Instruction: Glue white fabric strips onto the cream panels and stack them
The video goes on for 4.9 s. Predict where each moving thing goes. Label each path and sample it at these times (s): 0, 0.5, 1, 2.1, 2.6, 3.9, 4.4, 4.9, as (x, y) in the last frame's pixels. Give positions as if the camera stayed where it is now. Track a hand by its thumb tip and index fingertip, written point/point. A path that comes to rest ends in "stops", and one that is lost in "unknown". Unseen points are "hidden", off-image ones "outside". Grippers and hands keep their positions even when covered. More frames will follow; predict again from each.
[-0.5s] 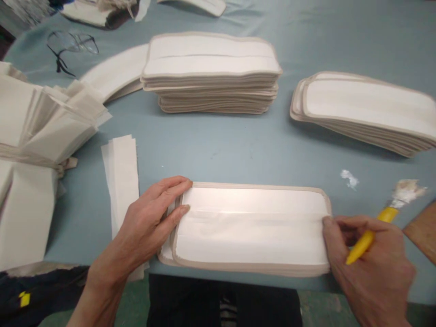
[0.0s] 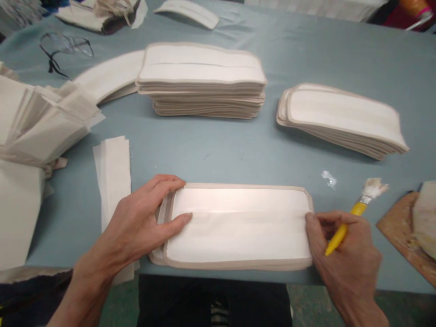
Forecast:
yellow-handled glue brush: (354, 215) (354, 216) (352, 216) (379, 226) (327, 209) (320, 174) (289, 187) (291, 183)
cream panel with beige trim: (238, 224) (238, 224) (238, 224) (238, 224) (238, 224) (249, 228) (256, 238) (262, 234)
white fabric strip: (238, 223) (238, 222) (243, 224) (261, 234) (261, 234) (265, 246) (272, 265) (278, 253)
left hand: (184, 211)/(183, 189) (177, 203)/(182, 188) (202, 216)/(192, 177) (212, 237)/(226, 218) (242, 276)/(253, 233) (195, 228)/(170, 188) (207, 235)/(182, 192) (228, 205)/(207, 165)
right hand: (307, 210)/(321, 219) (308, 212)/(321, 217) (310, 212)/(320, 217) (325, 219)/(330, 221) (300, 217)/(298, 214) (301, 188)/(299, 188) (276, 203)/(273, 207) (279, 195)/(275, 194)

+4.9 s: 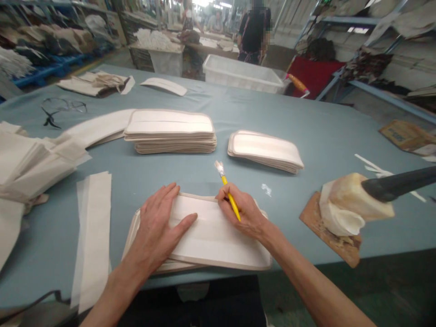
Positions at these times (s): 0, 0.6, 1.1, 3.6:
yellow-handled glue brush: (228, 193) (243, 185) (253, 198) (293, 134)
cream panel with beige trim: (215, 232) (216, 228) (223, 250) (258, 143)
white fabric strip: (213, 233) (216, 232) (222, 256) (259, 141)
left hand: (188, 212)/(176, 188) (186, 215)/(177, 193) (185, 231)/(159, 186) unknown
right hand: (222, 202)/(220, 201) (236, 195)/(234, 197) (242, 206)/(241, 211) (273, 146)/(280, 137)

